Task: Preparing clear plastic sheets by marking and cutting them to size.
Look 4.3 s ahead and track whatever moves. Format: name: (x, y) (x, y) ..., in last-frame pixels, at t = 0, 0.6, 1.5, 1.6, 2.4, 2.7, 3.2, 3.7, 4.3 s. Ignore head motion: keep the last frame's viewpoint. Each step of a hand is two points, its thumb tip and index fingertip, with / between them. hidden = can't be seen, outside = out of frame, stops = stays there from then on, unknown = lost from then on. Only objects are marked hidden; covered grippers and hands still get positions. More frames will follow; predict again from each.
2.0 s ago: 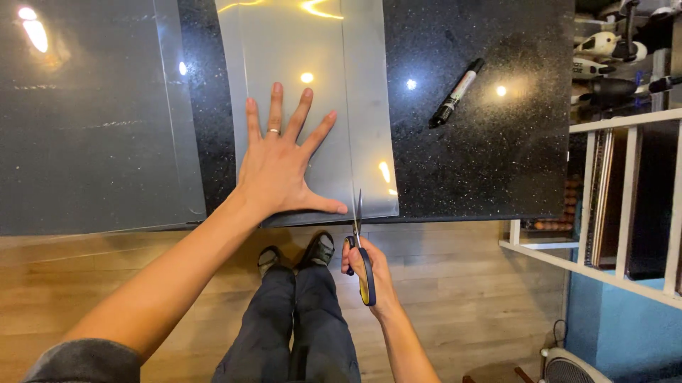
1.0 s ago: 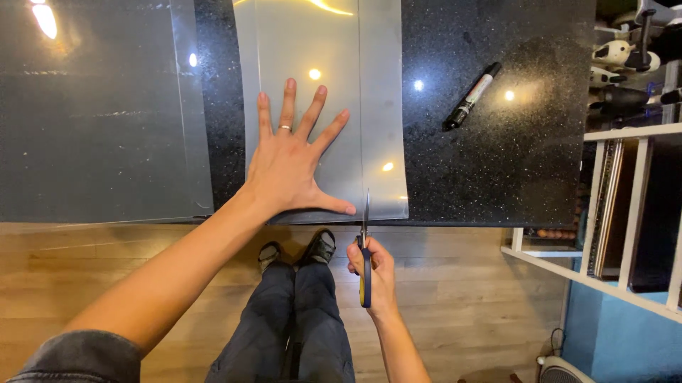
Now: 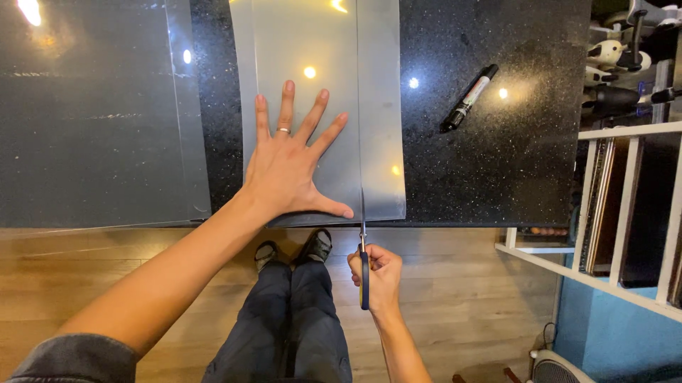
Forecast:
black and yellow scissors: (363, 246) (363, 237) (363, 235) (363, 234) (364, 227) (362, 227) (360, 276) (368, 267) (372, 268)
long marked clear plastic sheet: (320, 96) (319, 90) (320, 91) (320, 88) (320, 89) (321, 86) (338, 100) (340, 93) (337, 101)
left hand: (350, 220)/(346, 113) (351, 211)/(345, 114) (346, 174)/(345, 113) (346, 174)/(345, 113) (346, 174)/(345, 112) (346, 174)/(346, 113) (338, 284)/(348, 218) (338, 261)/(352, 225) (334, 277)/(357, 237)
right hand: (352, 257)/(354, 264) (348, 247)/(349, 253) (351, 243)/(355, 258) (350, 243)/(353, 255) (350, 235)/(355, 246) (350, 236)/(358, 253) (349, 283)/(349, 296) (354, 268)/(350, 283) (357, 270)/(351, 281)

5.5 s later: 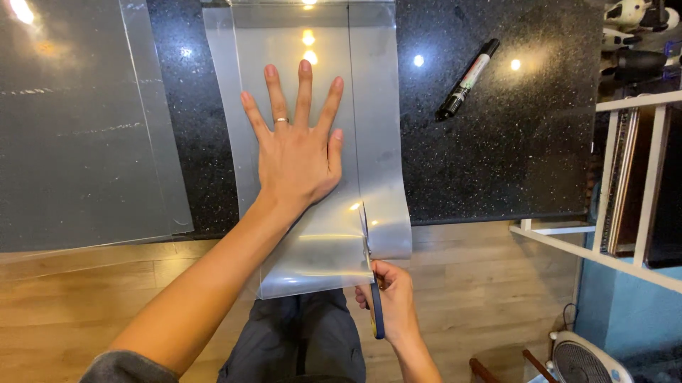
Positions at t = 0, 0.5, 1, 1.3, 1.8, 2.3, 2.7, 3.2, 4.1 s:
black and yellow scissors: (371, 268) (367, 268) (366, 267) (365, 255) (364, 255) (366, 278) (366, 271) (366, 257) (365, 239)
left hand: (340, 135)/(338, 79) (337, 133)/(339, 78) (337, 133)/(339, 77) (337, 133)/(339, 80) (338, 134)/(341, 80) (331, 117)/(327, 73) (335, 109)/(331, 50) stops
right hand: (357, 275)/(357, 281) (353, 278)/(355, 284) (352, 273)/(354, 287) (347, 255)/(347, 269) (354, 264)/(360, 277) (354, 293)/(355, 298) (349, 280)/(351, 290) (347, 263)/(341, 265) (344, 243)/(349, 257)

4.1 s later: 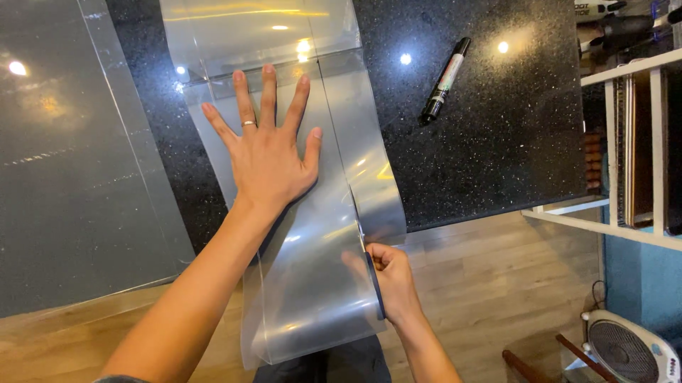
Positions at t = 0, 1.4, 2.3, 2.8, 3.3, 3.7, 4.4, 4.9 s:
black and yellow scissors: (365, 250) (385, 265) hidden hidden (382, 259) (379, 257) (373, 254) (372, 244)
long marked clear plastic sheet: (281, 106) (289, 118) (285, 101) (289, 86) (292, 103) (284, 104) (284, 113) (283, 110)
left hand: (317, 132)/(304, 76) (304, 103)/(296, 53) outside outside outside (308, 94)/(299, 37) (356, 195)/(320, 107) (347, 216)/(307, 104)
right hand: (346, 257)/(353, 270) (373, 293)/(372, 288) unknown

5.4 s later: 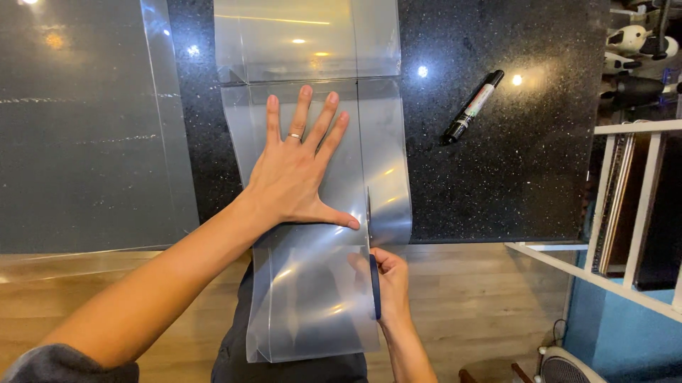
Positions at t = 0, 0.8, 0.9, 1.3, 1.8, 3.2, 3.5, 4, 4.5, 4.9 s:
black and yellow scissors: (371, 251) (363, 278) (364, 277) (365, 263) (364, 264) (363, 280) (365, 257) (366, 257) (366, 244) (365, 242)
long marked clear plastic sheet: (313, 112) (316, 130) (317, 129) (316, 128) (314, 127) (314, 154) stops
left hand: (355, 229)/(341, 113) (349, 205)/(349, 142) (350, 207)/(349, 142) (348, 206)/(347, 142) (349, 208)/(346, 142) (348, 179)/(357, 118) stops
right hand: (352, 255)/(358, 271) (351, 289)/(353, 301) (350, 288)/(351, 297) (347, 265)/(345, 275) (349, 267)/(355, 288) (351, 287)/(353, 299) (347, 260)/(346, 269) (351, 262)/(355, 277) (350, 249)/(354, 269) (352, 248)/(359, 271)

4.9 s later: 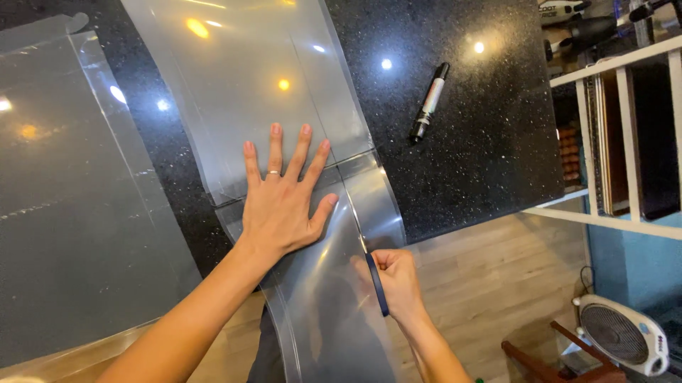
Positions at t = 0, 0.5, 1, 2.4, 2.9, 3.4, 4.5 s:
black and yellow scissors: (367, 251) (378, 284) (372, 270) (372, 274) (369, 261) (370, 260) (435, 124)
long marked clear plastic sheet: (295, 181) (308, 213) (301, 215) (302, 217) (301, 214) (302, 216) (315, 161)
left hand: (334, 197)/(324, 141) (332, 204)/(327, 156) (332, 207)/(322, 149) (337, 218)/(327, 162) (336, 218)/(325, 160) (337, 218)/(325, 160) (340, 144)/(330, 79)
right hand: (355, 260)/(368, 280) (368, 297)/(376, 311) (356, 277)/(365, 292) (357, 279)/(367, 294) (354, 268)/(363, 281) (355, 267)/(360, 282) (418, 140)/(446, 139)

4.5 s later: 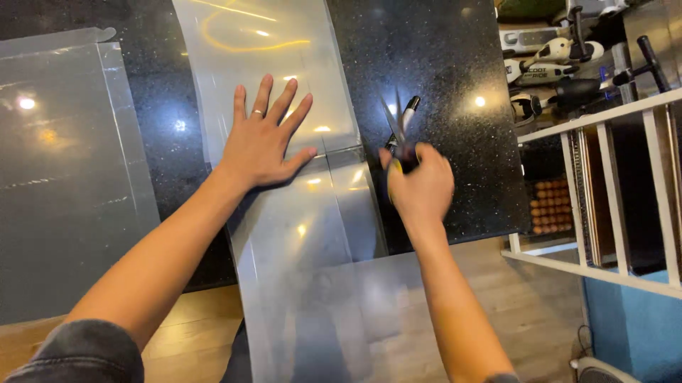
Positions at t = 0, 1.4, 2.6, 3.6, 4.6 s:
black and yellow scissors: (401, 144) (401, 108) (418, 115) (369, 307) (332, 283)
long marked clear plastic sheet: (290, 165) (306, 141) (295, 82) (303, 133) (301, 146)
left hand: (314, 153)/(309, 96) (348, 182)/(308, 182) (274, 97)/(241, 58) (296, 245)/(273, 202) (290, 247)/(271, 202)
right hand: (386, 157)/(411, 158) (405, 125)/(419, 112) (408, 129)/(429, 123) (357, 309)/(360, 321) (320, 287)/(330, 310)

